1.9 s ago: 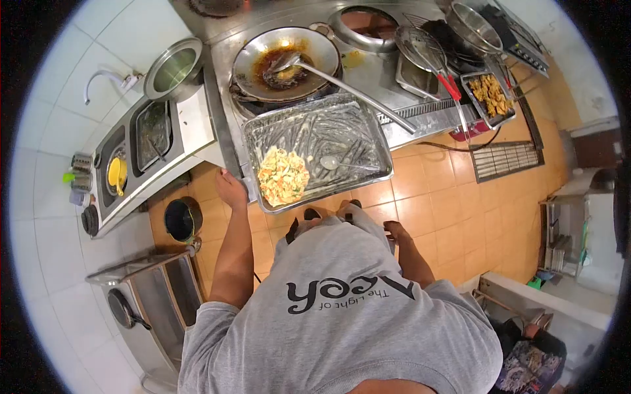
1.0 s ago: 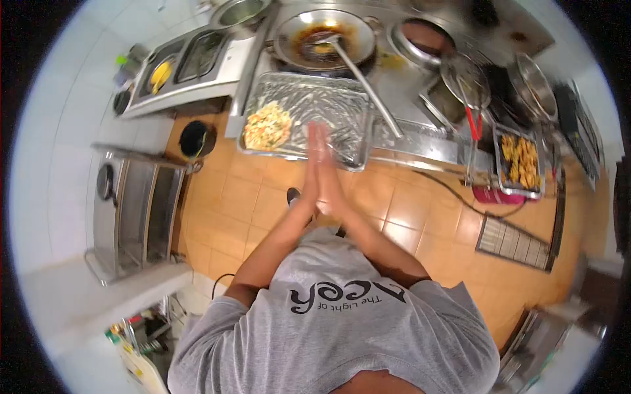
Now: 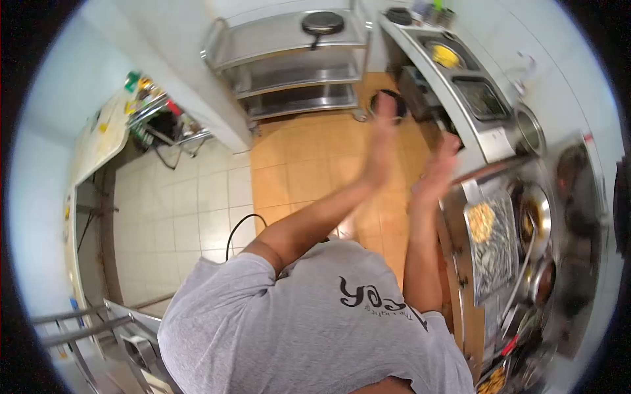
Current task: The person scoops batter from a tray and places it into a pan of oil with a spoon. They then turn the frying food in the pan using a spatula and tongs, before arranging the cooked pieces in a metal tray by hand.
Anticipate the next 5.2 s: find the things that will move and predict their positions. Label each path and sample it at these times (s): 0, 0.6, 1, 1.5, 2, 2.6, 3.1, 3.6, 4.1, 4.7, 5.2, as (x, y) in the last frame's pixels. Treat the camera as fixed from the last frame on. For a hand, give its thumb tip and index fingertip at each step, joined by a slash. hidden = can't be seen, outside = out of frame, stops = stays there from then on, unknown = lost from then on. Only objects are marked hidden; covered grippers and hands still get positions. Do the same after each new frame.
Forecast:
left hand: (398, 133)/(402, 107) (447, 135)/(444, 101) (536, 228)/(534, 187) (530, 259)/(526, 229) (556, 232)/(554, 183) (552, 205)/(554, 174) (563, 262)/(581, 237) (524, 354)/(536, 333) (446, 336)/(447, 332) (429, 247)/(429, 248) (480, 184)/(469, 186)
right hand: (452, 162)/(451, 139) (470, 150)/(459, 113) (540, 232)/(535, 202) (529, 254)/(525, 227) (523, 287)/(523, 238) (566, 227)/(559, 191) (577, 302)/(587, 272) (510, 352)/(523, 338) (443, 353)/(445, 344) (487, 329)/(480, 329) (491, 319)/(486, 321)

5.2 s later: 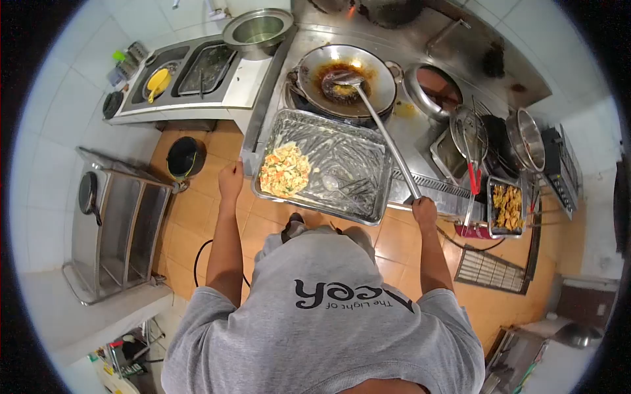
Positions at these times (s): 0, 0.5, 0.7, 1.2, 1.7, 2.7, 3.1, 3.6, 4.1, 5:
left hand: (238, 161)/(237, 171) (248, 156)/(244, 165) (248, 157)/(246, 164) (248, 155)/(246, 164) (247, 152)/(244, 164) (246, 154)/(244, 166) (246, 155)/(245, 167) (249, 160)/(246, 171) (250, 160)/(248, 171) (250, 153)/(245, 166)
right hand: (418, 198)/(418, 202) (412, 200)/(415, 204) (415, 201)/(417, 206) (414, 185)/(413, 192) (410, 196)/(414, 197) (418, 197)/(418, 201) (412, 199)/(417, 204) (414, 190)/(420, 193) (424, 192)/(424, 201) (438, 175)/(436, 187)

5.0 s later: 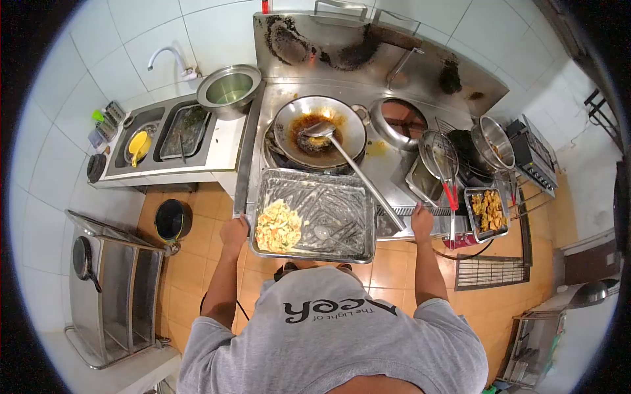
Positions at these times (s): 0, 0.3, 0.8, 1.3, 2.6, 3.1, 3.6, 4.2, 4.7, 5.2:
long-handled metal spatula: (358, 171) (358, 171) (358, 171) (358, 171) (364, 152) (387, 156) (371, 156) (374, 130) (373, 151) (364, 155)
small golden vegetable fritter: (317, 142) (317, 142) (317, 142) (317, 142) (317, 142) (317, 142) (317, 142) (311, 131) stops
left hand: (243, 215)/(239, 227) (241, 216)/(240, 227) (239, 217)/(239, 227) (239, 217)/(240, 227) (237, 206)/(241, 214) stops
right hand: (417, 203)/(417, 214) (406, 218)/(408, 228) (414, 219)/(413, 228) (412, 217)/(412, 224) (390, 205)/(394, 196) (424, 162)/(420, 165) (400, 160)/(393, 160) (411, 139)/(402, 133) (408, 168)/(402, 159) (398, 184)/(396, 172)

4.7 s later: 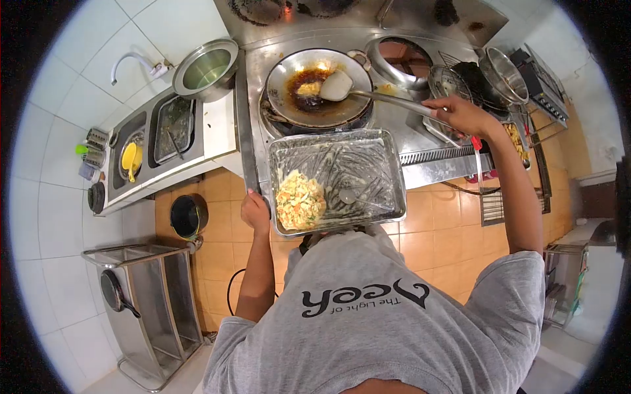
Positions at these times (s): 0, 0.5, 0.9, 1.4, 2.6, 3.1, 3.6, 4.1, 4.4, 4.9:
long-handled metal spatula: (388, 99) (379, 106) (379, 114) (389, 122) (376, 118) (367, 115) (385, 127) stops
left hand: (251, 190)/(259, 198) (251, 191)/(258, 198) (252, 190)/(259, 198) (252, 185)/(240, 186) (251, 184)/(241, 185) (251, 186)/(244, 184) (229, 237)/(227, 231) (406, 236)/(403, 240) (434, 217)/(432, 219) (437, 213)/(434, 213)
right hand: (435, 116)/(425, 106) (427, 136)/(422, 122) (421, 178)/(426, 155) (429, 175)/(430, 160) (424, 163)/(420, 148) (417, 157)/(414, 138) (479, 165)/(486, 153) (509, 154)/(511, 146) (509, 159)/(512, 146) (511, 161)/(512, 151)

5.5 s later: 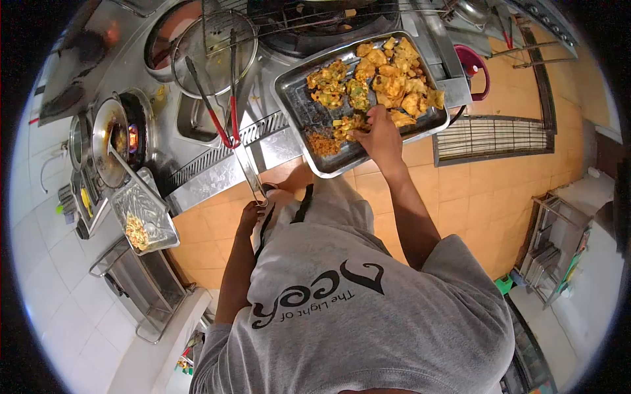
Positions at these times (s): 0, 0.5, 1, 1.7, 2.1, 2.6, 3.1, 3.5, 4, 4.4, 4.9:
vegetable fritter with green and orange bits: (350, 127) (348, 135) (355, 132) (396, 229) (403, 271) (343, 155) (356, 97) stops
right hand: (355, 132)/(374, 114) (355, 139)/(368, 126) (363, 139)/(365, 123) (428, 244)/(460, 223) (459, 319)/(496, 315) (359, 161)/(351, 143) (360, 101)/(367, 91) (349, 136)/(348, 121) (327, 151)/(322, 140) (328, 152)/(324, 141) (347, 156)/(345, 145)

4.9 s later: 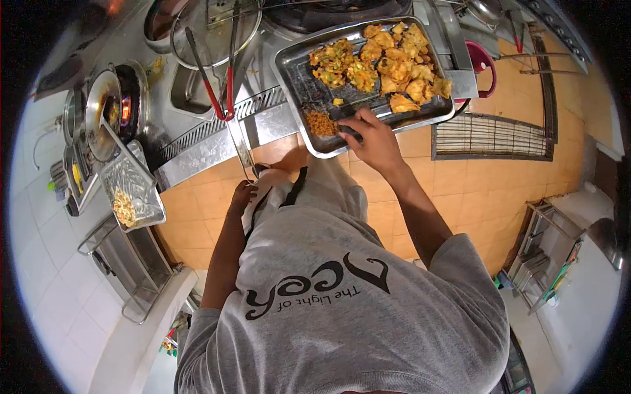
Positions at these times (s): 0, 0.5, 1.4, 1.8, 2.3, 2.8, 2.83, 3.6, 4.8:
long-handled metal spatula: (123, 149) (123, 149) (112, 152) (91, 140) (65, 173) (69, 175) (67, 175) (92, 173) (100, 179)
small golden vegetable fritter: hidden (114, 115) (114, 115) (114, 115) (114, 115) (101, 121) (98, 121) (99, 127) (99, 127)
left hand: (253, 186)/(254, 183) (242, 188)/(245, 178) (115, 242)/(114, 237) (105, 231)/(104, 227) (103, 210)/(99, 204) (104, 211)/(99, 205) (104, 211)/(99, 206) (103, 211)/(100, 206) (173, 224)/(177, 222)
right hand: (346, 136)/(344, 124) (294, 147)/(290, 135) (145, 177)/(131, 162) (105, 169)/(98, 148) (47, 202)/(53, 183) (48, 202)/(56, 190) (46, 204)/(54, 191) (101, 218)/(102, 202) (250, 113)/(257, 97)

